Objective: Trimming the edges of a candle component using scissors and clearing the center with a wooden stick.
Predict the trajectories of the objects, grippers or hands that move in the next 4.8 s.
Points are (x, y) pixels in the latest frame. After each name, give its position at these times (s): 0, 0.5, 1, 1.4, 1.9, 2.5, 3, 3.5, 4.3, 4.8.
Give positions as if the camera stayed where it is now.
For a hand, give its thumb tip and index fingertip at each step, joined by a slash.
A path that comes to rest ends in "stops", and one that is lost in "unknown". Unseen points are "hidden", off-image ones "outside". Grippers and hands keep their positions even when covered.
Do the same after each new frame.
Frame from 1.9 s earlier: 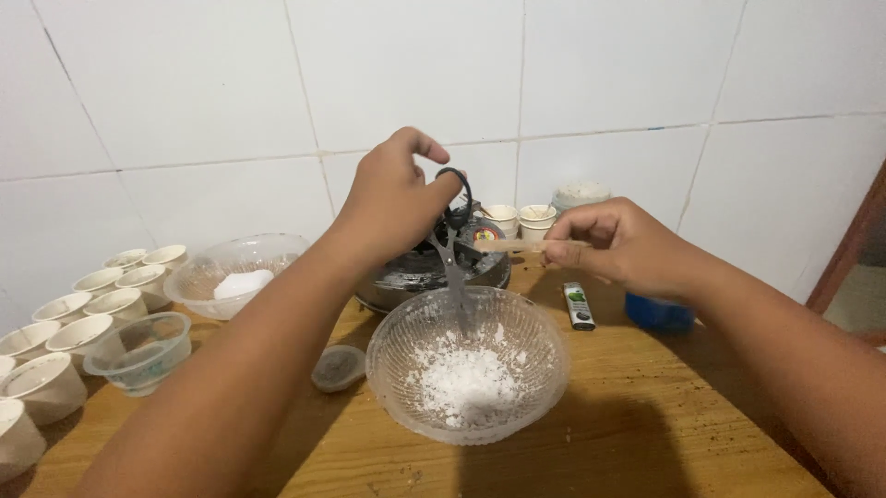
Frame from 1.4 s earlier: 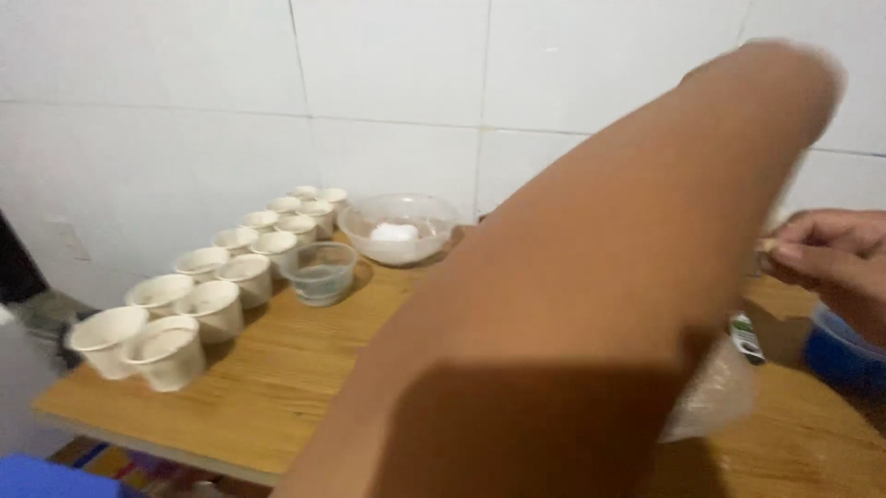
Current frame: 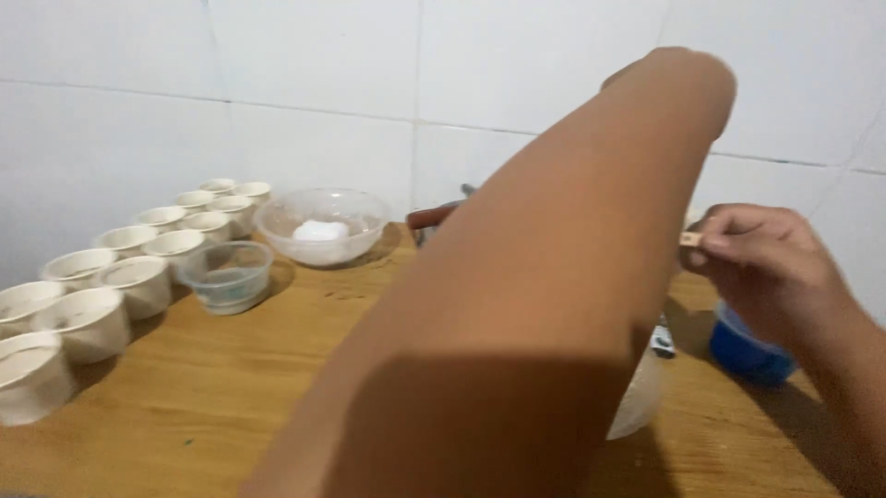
black-handled scissors: (598, 233) (511, 292) (510, 285) (522, 312) (503, 300) (564, 211) (714, 186) (591, 216) (496, 297) (508, 316)
flat wooden stick: (691, 239) (622, 296) (634, 242) (595, 305) (569, 307) (613, 277) (735, 195) (720, 203) (624, 259) (567, 340)
left hand: (740, 132)/(724, 148) (537, 207)/(511, 205) (489, 221)/(482, 214) (514, 236)/(487, 239) (492, 212)/(466, 235) (592, 159)/(552, 151) (768, 126)/(730, 114) (641, 142)/(609, 138) (465, 234)/(452, 246) (489, 235)/(471, 257)
right hand: (707, 242)/(705, 264) (668, 293)/(665, 312) (659, 281)/(637, 288) (631, 305)/(612, 288) (607, 301)/(588, 294) (640, 289)/(622, 278) (750, 230)/(739, 224) (728, 242)/(697, 244) (657, 278)/(636, 292) (601, 322)/(588, 318)

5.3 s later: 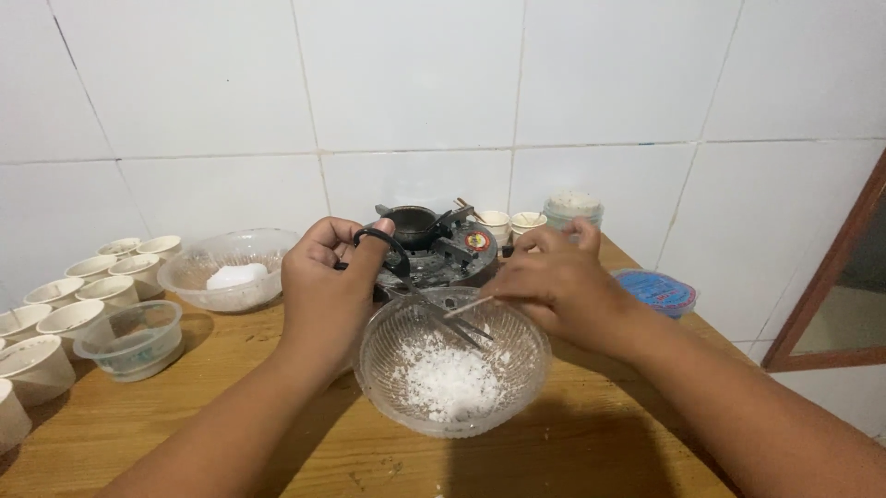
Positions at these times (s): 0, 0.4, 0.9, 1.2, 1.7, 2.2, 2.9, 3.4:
black-handled scissors: (418, 296) (418, 299) (406, 277) (409, 306) (448, 241) (388, 259) (447, 259) (454, 248)
flat wooden stick: (473, 304) (498, 239) (542, 219) (557, 324) hidden hidden hidden hidden
left hand: (384, 225)/(375, 251) (388, 230)/(379, 255) (388, 227)/(372, 239) (411, 294)/(407, 287) (428, 240)/(423, 214) (380, 245)/(369, 235) (421, 274)/(418, 254) (456, 255)/(459, 249)
right hand: (492, 303)/(485, 296) (504, 254)/(500, 246) (561, 236)/(553, 226) (573, 305)/(564, 249) (481, 332)/(466, 276) (528, 386)/(502, 317) (476, 289)/(489, 281) (473, 279)/(457, 253)

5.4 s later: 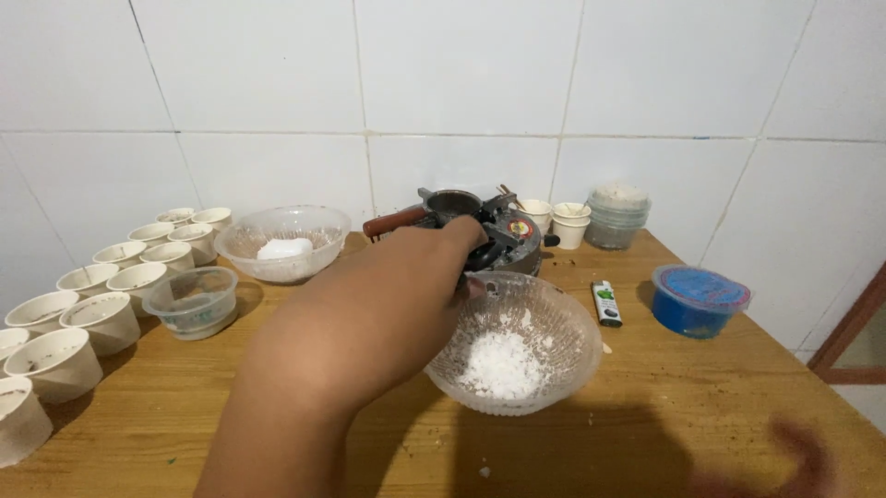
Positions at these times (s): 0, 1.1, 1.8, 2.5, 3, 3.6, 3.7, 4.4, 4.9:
black-handled scissors: (479, 257) (529, 251) (537, 256) (664, 243) (644, 218) (648, 207) (639, 208) (641, 192) (615, 146)
round white wax disc with gray center: hidden hidden hidden (367, 337) (381, 333) (359, 304) (352, 273) (478, 227) (483, 208)
left hand: (454, 286)/(470, 271) (580, 277)/(506, 171) (599, 298)/(496, 156) (314, 282)/(270, 248) (379, 362)/(363, 326) (368, 328)/(344, 314) (366, 294)/(335, 296) (473, 228)/(469, 248) (479, 222)/(473, 206)
right hand: (776, 414)/(789, 419) (551, 292)/(571, 249) (549, 262)/(537, 262) (646, 275)/(624, 214) (661, 236)/(610, 208) (649, 221)/(629, 179) (651, 228)/(639, 184) (738, 141)/(675, 145) (670, 169)/(653, 156)

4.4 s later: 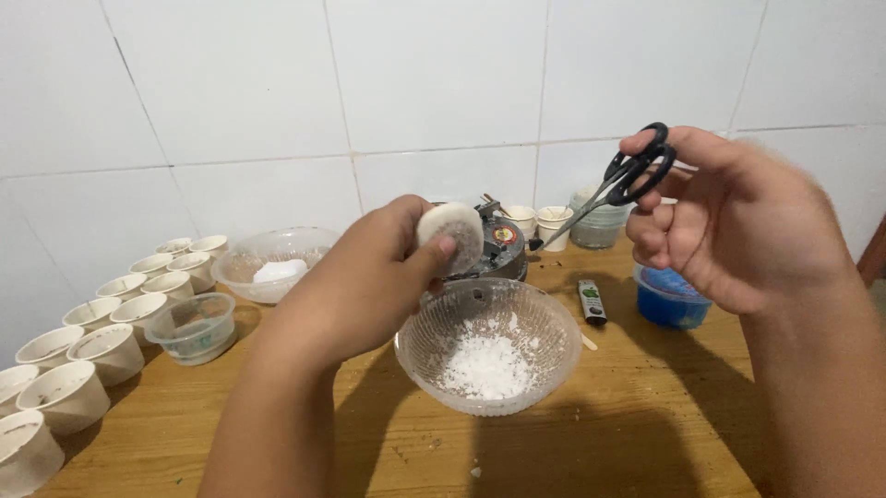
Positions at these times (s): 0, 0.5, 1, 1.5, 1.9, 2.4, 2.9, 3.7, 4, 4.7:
black-handled scissors: (604, 194) (577, 152) (589, 151) (511, 194) (484, 235) (445, 253) (446, 252) (471, 274) (489, 266) (511, 241)
round white wax disc with gray center: (450, 237) (456, 218) (440, 194) (445, 198) (447, 201) (428, 203) (430, 206) (464, 225) (472, 223) (449, 204)
left hand: (448, 238)/(447, 257) (455, 231)/(450, 217) (436, 207)/(441, 184) (443, 199)/(446, 184) (447, 216)/(444, 198) (433, 210)/(423, 196) (434, 210)/(423, 197) (472, 223)/(464, 219) (476, 206)/(473, 220) (446, 188)/(451, 190)
right hand: (684, 142)/(630, 148) (628, 171)/(613, 160) (580, 220)/(646, 241) (540, 255)/(529, 191) (515, 287)/(499, 237) (534, 388)/(520, 340) unknown

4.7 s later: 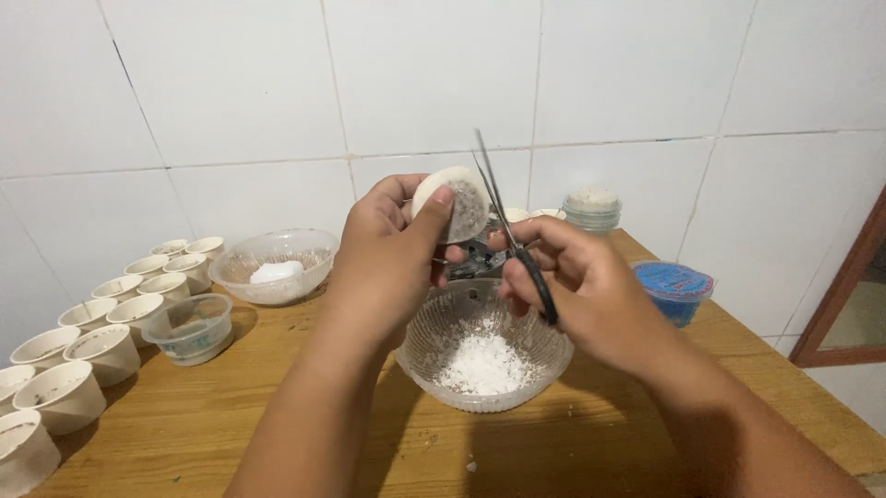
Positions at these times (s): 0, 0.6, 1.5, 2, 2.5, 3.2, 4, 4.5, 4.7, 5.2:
black-handled scissors: (511, 241) (498, 260) (511, 270) (508, 277) (517, 269) (516, 274) (510, 284) (522, 261) (520, 265) (514, 279)
round white wax disc with gray center: (451, 205) (447, 210) (458, 225) (448, 227) (462, 224) (452, 224) (440, 230) (469, 215) (467, 219) (450, 227)
left hand: (448, 189)/(452, 191) (454, 202)/(447, 181) (470, 218)/(460, 199) (455, 226)/(439, 200) (464, 224)/(457, 208) (452, 219)/(442, 201) (443, 224)/(433, 208) (476, 208)/(465, 196) (475, 210)/(465, 200) (458, 212)/(438, 202)
right hand: (502, 276)/(488, 249) (488, 292)/(464, 256) (496, 299)/(474, 274) (494, 313)/(483, 280) (483, 302)/(478, 262) (492, 311)/(482, 272) (501, 320)/(490, 286) (500, 291)/(474, 275) (497, 297)/(471, 275) (496, 303)/(478, 292)

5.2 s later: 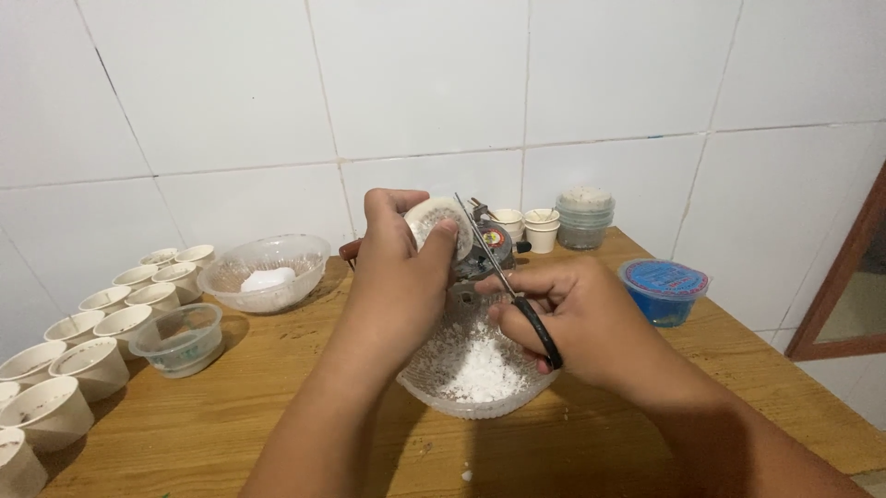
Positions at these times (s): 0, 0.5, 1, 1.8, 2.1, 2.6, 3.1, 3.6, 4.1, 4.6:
round white wax disc with gray center: (439, 231) (455, 224) (439, 236) (449, 232) (455, 221) (441, 219) (427, 232) (449, 197) (454, 224) (446, 223)
left hand: (446, 216)/(426, 205) (463, 210)/(456, 199) (445, 223)/(432, 211) (453, 221)/(449, 210) (463, 212)/(446, 197) (446, 210)/(442, 185) (430, 237)/(426, 225) (443, 215)/(435, 163) (458, 225)/(441, 209) (452, 226)/(439, 208)
right hand: (488, 308)/(469, 296) (490, 300)/(463, 282) (490, 311)/(473, 298) (485, 308)/(469, 302) (487, 296)/(465, 283) (486, 305)/(491, 280) (490, 291)/(495, 290) (480, 310)/(486, 299) (484, 308)/(487, 302) (491, 311)/(482, 307)

